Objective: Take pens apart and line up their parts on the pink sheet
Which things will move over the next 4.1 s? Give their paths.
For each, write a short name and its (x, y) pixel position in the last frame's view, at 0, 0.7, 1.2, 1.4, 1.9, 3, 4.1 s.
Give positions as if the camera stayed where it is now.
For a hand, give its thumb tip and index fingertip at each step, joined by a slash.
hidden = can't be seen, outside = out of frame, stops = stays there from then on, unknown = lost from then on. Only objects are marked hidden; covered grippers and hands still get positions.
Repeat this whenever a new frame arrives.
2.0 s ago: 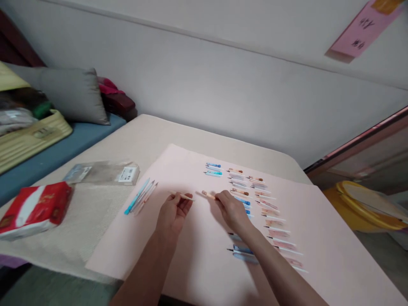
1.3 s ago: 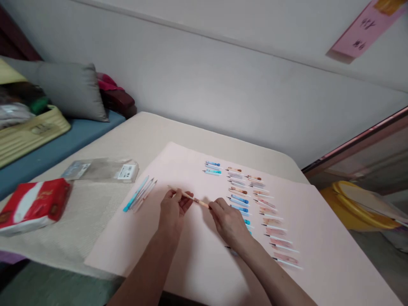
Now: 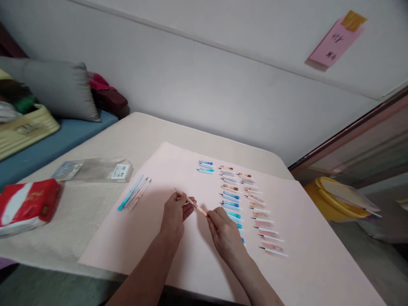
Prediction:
peach pen front barrel with refill: (184, 196) (189, 198) (195, 198) (193, 198) (190, 198) (191, 199) (186, 197)
left hand: (189, 194)/(188, 197) (194, 196)/(193, 199) (199, 197)/(198, 201) (199, 199)/(196, 198) (196, 198)/(193, 197) (197, 198)/(191, 191) (189, 194)/(187, 195)
right hand: (211, 217)/(205, 218) (210, 220)/(207, 220) (209, 220)/(206, 227) (207, 221)/(204, 228) (205, 221)/(202, 227) (206, 222)/(204, 229) (213, 223)/(209, 216)

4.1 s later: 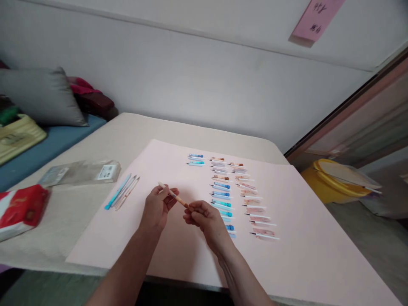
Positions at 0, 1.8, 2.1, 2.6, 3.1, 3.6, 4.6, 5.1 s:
peach pen front barrel with refill: (167, 190) (160, 182) (143, 182) (139, 182) (136, 184) stops
orange-brown pen upper barrel: (184, 203) hidden hidden hidden (121, 205) stops
pale turquoise pen front barrel: (195, 165) (195, 165) (195, 165) (195, 165) (195, 165) (195, 165) (175, 197) (175, 195)
left hand: (170, 186)/(168, 188) (157, 190)/(157, 188) (134, 189)/(133, 190) (131, 191)/(129, 192) (174, 192)/(171, 196) (178, 194)/(177, 194) (174, 192)/(172, 191) (173, 191)/(173, 190)
right hand: (192, 212)/(191, 207) (186, 215)/(185, 212) (186, 214)/(185, 212) (189, 212)/(187, 210) (190, 212)/(188, 211) (195, 177)/(193, 174) (179, 191)/(178, 194) (193, 171)/(194, 165)

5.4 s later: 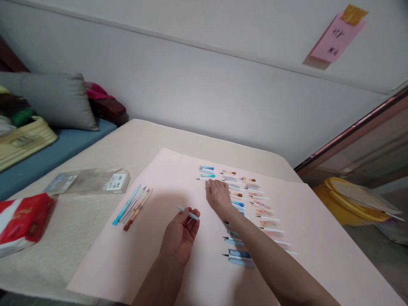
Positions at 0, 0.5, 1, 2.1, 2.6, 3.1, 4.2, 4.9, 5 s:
pale turquoise pen front barrel: (189, 213) (188, 212) (184, 210) (188, 211) (197, 217) (193, 214) (194, 215) (187, 211) (187, 211)
white ink refill with dark tip: (204, 179) (204, 183) (210, 212) (206, 221) (209, 225) (209, 226) (209, 226) (201, 219) (201, 219)
left hand: (189, 210)/(189, 209) (186, 208)/(186, 208) (185, 210)/(183, 210) (191, 210)/(189, 209) (202, 215)/(201, 217) (196, 213)/(195, 216) (199, 213)/(199, 216) (187, 208)/(186, 209) (187, 207)/(186, 208)
right hand: (209, 187)/(208, 185) (210, 186)/(210, 186) (227, 226)/(221, 225) (228, 234)/(218, 233) (223, 236)/(211, 229) (221, 229)/(216, 225) (211, 230)/(214, 242) (208, 180)/(207, 179) (208, 180)/(208, 179)

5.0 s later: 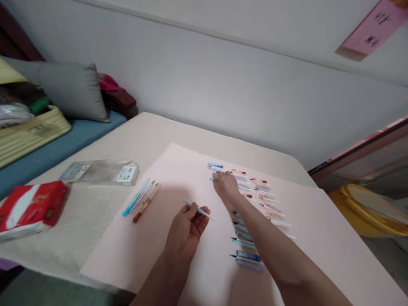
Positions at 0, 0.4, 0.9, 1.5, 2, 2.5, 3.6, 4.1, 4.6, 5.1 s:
pale turquoise pen front barrel: (196, 207) (190, 206) (183, 201) (193, 206) (193, 205) (194, 206) (193, 203) stops
white ink refill with dark tip: (210, 218) (205, 212) (198, 207) hidden hidden hidden hidden hidden hidden hidden
turquoise pen upper barrel: (214, 179) (216, 186) (215, 208) (216, 223) (218, 224) (219, 224) (212, 227) stops
left hand: (197, 204)/(196, 205) (192, 203)/(190, 204) (183, 199)/(182, 200) (195, 203)/(194, 206) (198, 204)/(198, 206) (201, 204)/(199, 207) (202, 205)/(197, 201) stops
right hand: (218, 178)/(217, 177) (221, 188)/(218, 186) (221, 213)/(215, 209) (225, 229)/(220, 232) (225, 229)/(218, 229) (226, 230)/(218, 229) (218, 235)/(212, 237) stops

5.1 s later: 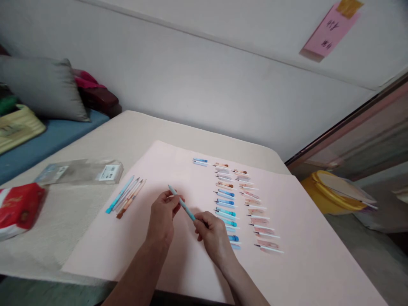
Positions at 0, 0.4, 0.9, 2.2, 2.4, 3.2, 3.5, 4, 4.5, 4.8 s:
pale turquoise pen front barrel: (175, 193) (174, 194) (178, 193) (173, 193) (173, 193) (174, 191) (174, 193) (177, 192) (177, 193) (186, 201)
turquoise pen upper barrel: (190, 213) (189, 214) (192, 219) (185, 220) (185, 218) (185, 218) (185, 220) (186, 219) (184, 219) (189, 234)
left hand: (180, 194)/(178, 193) (181, 194)/(178, 194) (182, 194)/(180, 190) (177, 194)/(175, 189) (177, 193)/(174, 190) (178, 193)/(176, 190) (177, 193)/(175, 190) (179, 193)/(178, 190) (181, 195)/(179, 192) (189, 200)/(186, 198)
right hand: (196, 221)/(192, 223) (196, 222)/(192, 223) (194, 224)/(194, 225) (189, 226)/(186, 224) (188, 231)/(186, 221) (188, 234)/(187, 220) (188, 234)/(186, 218) (187, 233)/(187, 218) (186, 231)/(186, 218) (187, 226)/(187, 217)

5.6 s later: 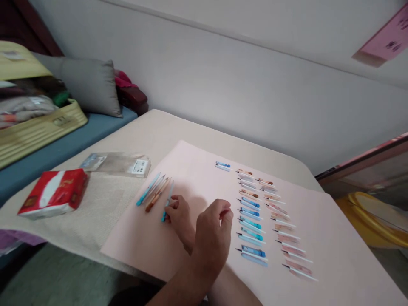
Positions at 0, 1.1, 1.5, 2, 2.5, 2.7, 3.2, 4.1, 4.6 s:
pale blue pen front barrel: (222, 168) (222, 168) (222, 168) (222, 169) (205, 202) (206, 205) (203, 200) (197, 196) (196, 192)
white ink refill with dark tip: (222, 167) (222, 167) (222, 167) (222, 167) (222, 167) (222, 167) (223, 171) (220, 205) (216, 200)
left hand: (227, 212)/(227, 209) (229, 211)/(235, 212) (230, 208)/(234, 211) (225, 205)/(223, 204) (207, 203)/(207, 204) (206, 202)/(206, 201) (204, 198)/(204, 196) (197, 193)/(197, 193) (197, 192)/(197, 191)

